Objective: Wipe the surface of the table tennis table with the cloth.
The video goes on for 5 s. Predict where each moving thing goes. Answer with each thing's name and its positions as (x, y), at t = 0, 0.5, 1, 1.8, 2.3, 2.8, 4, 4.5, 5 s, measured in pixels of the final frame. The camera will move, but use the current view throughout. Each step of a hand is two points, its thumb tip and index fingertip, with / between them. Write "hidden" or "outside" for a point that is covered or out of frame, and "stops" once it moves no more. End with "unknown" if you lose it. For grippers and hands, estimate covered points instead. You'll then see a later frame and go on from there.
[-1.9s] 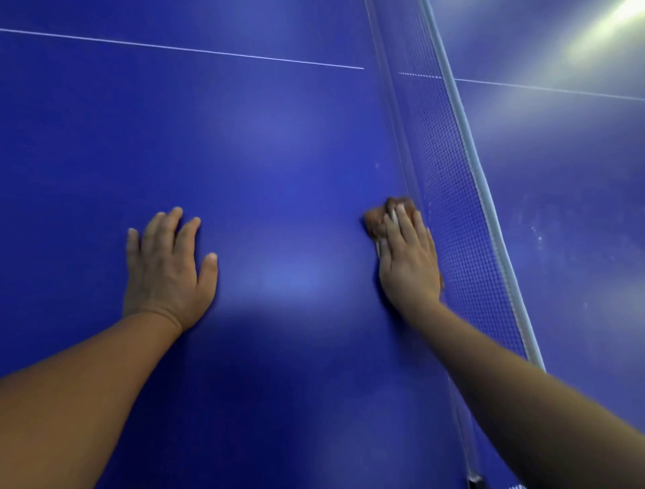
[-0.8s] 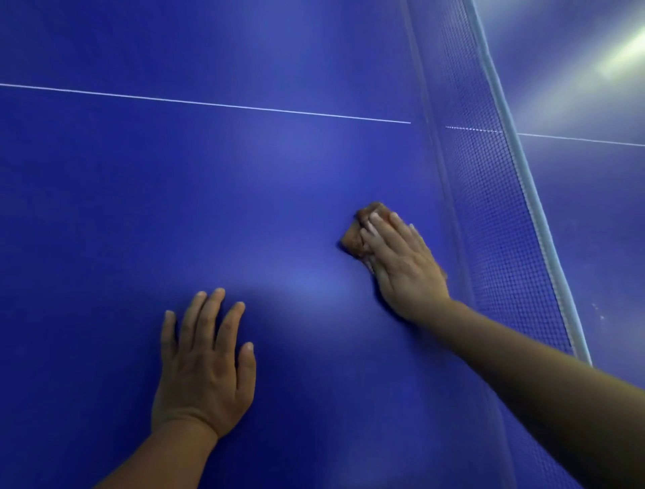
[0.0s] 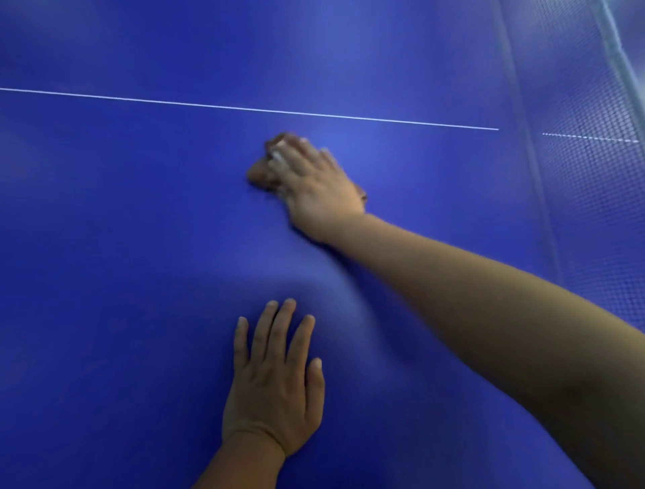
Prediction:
brown cloth: (282, 168) (318, 187) (481, 120) (549, 331) outside outside outside outside outside
left hand: (313, 361)/(304, 321) (312, 359)/(302, 321) (318, 350)/(303, 321) (329, 377)/(317, 339) outside outside outside outside outside
right hand: (287, 188)/(276, 162) (317, 210)/(312, 179) (470, 135)/(483, 115) (530, 347)/(547, 316) outside outside outside outside outside

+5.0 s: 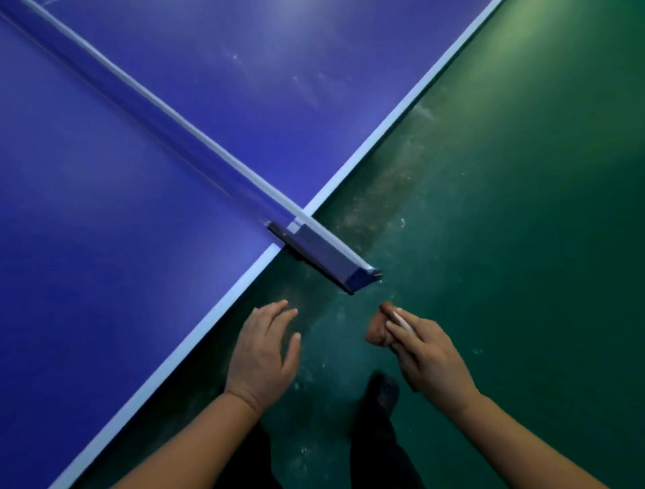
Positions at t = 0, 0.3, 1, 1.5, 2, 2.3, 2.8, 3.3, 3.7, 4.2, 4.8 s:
brown cloth: (385, 328) (482, 291) (399, 116) (226, 70) (162, 97) (203, 158) (271, 205) (238, 198) (267, 205) (265, 190) (295, 218)
left hand: (295, 335)/(292, 315) (431, 328)/(416, 310) (378, 171)/(360, 172) (322, 190)/(301, 203) (324, 212)/(304, 229) (325, 216)/(308, 232) (329, 227)/(309, 242) stops
right hand: (392, 340)/(388, 320) (492, 305)/(486, 283) (401, 122)/(386, 90) (231, 69)/(205, 51) (172, 96)/(147, 89) (222, 155)/(194, 160) (289, 198)/(263, 211) (251, 203)/(237, 211) (284, 198)/(272, 213) (281, 189)/(267, 197) (308, 207)/(296, 223)

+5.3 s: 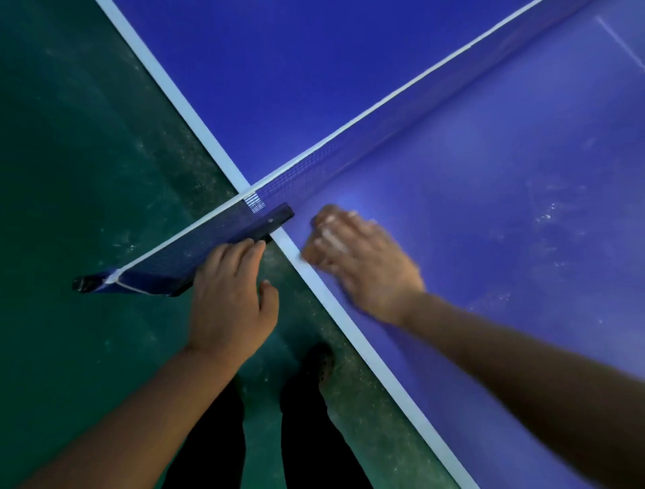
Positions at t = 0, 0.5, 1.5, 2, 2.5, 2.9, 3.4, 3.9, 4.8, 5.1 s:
brown cloth: (328, 237) (427, 178) (537, 164) (571, 197) (562, 248) (473, 336) (497, 384) (554, 456) (453, 296) (429, 227)
left hand: (260, 284)/(257, 247) (365, 241)/(355, 210) (360, 245)/(349, 215) (373, 271)/(382, 232) (372, 281)/(389, 259) (376, 280)/(389, 258) (376, 282)/(385, 255) (377, 283)/(385, 255) (375, 277)/(387, 246) (376, 276)/(387, 244)
right hand: (337, 259)/(322, 234) (427, 205)/(413, 178) (531, 174)/(529, 151) (562, 212)/(564, 186) (556, 260)/(561, 231) (466, 356)/(467, 324) (476, 396)/(492, 372) (535, 457)/(551, 437) (439, 315)/(447, 285) (425, 250)/(419, 223)

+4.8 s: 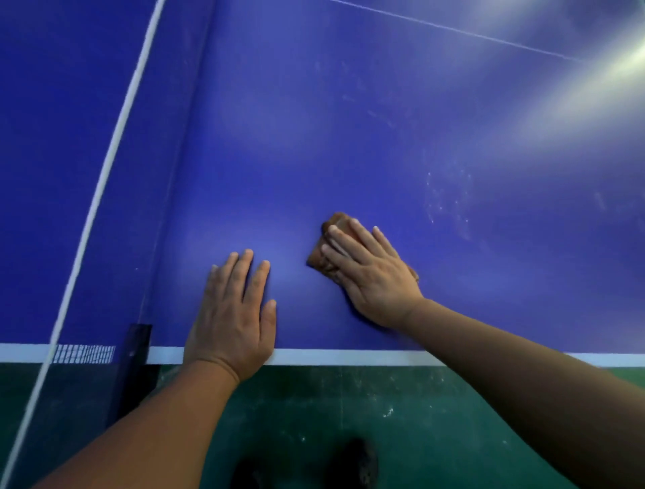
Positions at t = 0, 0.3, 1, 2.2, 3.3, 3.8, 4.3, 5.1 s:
brown cloth: (336, 249) (271, 220) (218, 94) (295, 138) (339, 280) (384, 326) (394, 274) (356, 290)
left hand: (268, 297)/(256, 264) (269, 295)/(255, 262) (251, 263)/(225, 237) (250, 240)/(231, 228) (276, 301)/(261, 273) (278, 304)/(258, 275) stops
right hand: (340, 271)/(326, 245) (285, 239)/(262, 223) (230, 113)/(207, 105) (313, 158)/(287, 143) (351, 304)/(329, 279) (403, 338)/(371, 331) (398, 295)/(380, 269) (363, 322)/(344, 289)

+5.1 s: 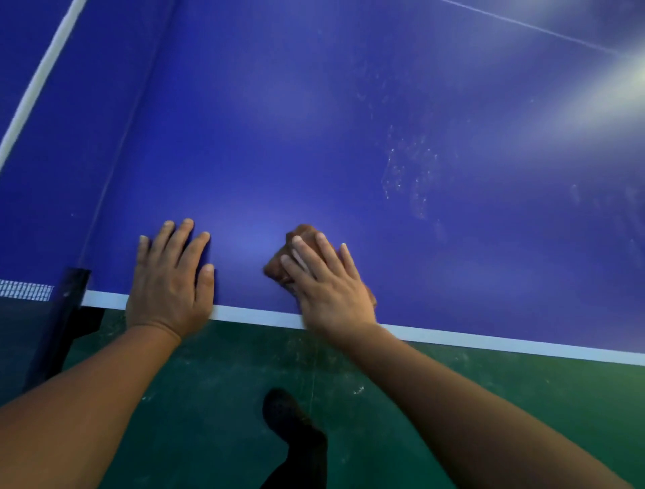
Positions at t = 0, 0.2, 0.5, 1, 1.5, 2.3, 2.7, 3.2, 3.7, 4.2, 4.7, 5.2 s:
brown cloth: (297, 258) (354, 214) (288, 216) (257, 128) (247, 71) (252, 14) outside outside outside outside outside outside
left hand: (207, 263)/(197, 236) (210, 262)/(200, 236) (209, 262)/(201, 238) (211, 186)/(200, 171) (203, 158)/(198, 142) (203, 150)/(198, 138) (200, 150)/(194, 133) (192, 130)/(190, 127) (224, 63)/(208, 43) (228, 70)/(216, 54) (227, 57)/(216, 54) (226, 61)/(213, 53)
right hand: (301, 290)/(286, 256) (359, 239)/(346, 212) (302, 236)/(279, 217) (272, 144)/(248, 131) (266, 90)/(241, 78) (259, 34)/(243, 22) (189, 5)/(171, 1) outside (232, 3)/outside outside outside outside

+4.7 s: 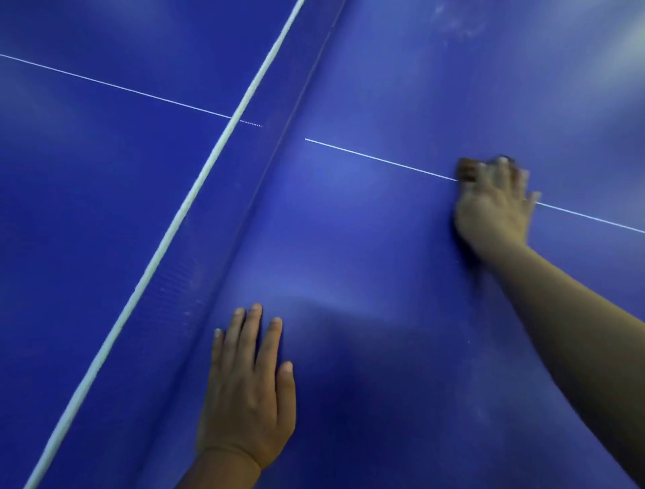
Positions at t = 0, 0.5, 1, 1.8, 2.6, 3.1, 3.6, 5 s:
brown cloth: (482, 175) (535, 195) (548, 211) (480, 219) (613, 231) (532, 284) (594, 291) outside
left hand: (286, 355)/(274, 321) (284, 359)/(270, 321) (285, 358)/(267, 321) (284, 359)/(267, 320) (292, 357)/(282, 320) (299, 362)/(283, 317) outside outside
right hand: (473, 189)/(481, 172) (525, 201)/(526, 183) (536, 217)/(534, 198) (477, 237)/(468, 210) (601, 230)/(600, 210) (525, 302)/(517, 262) (583, 303)/(577, 269) outside

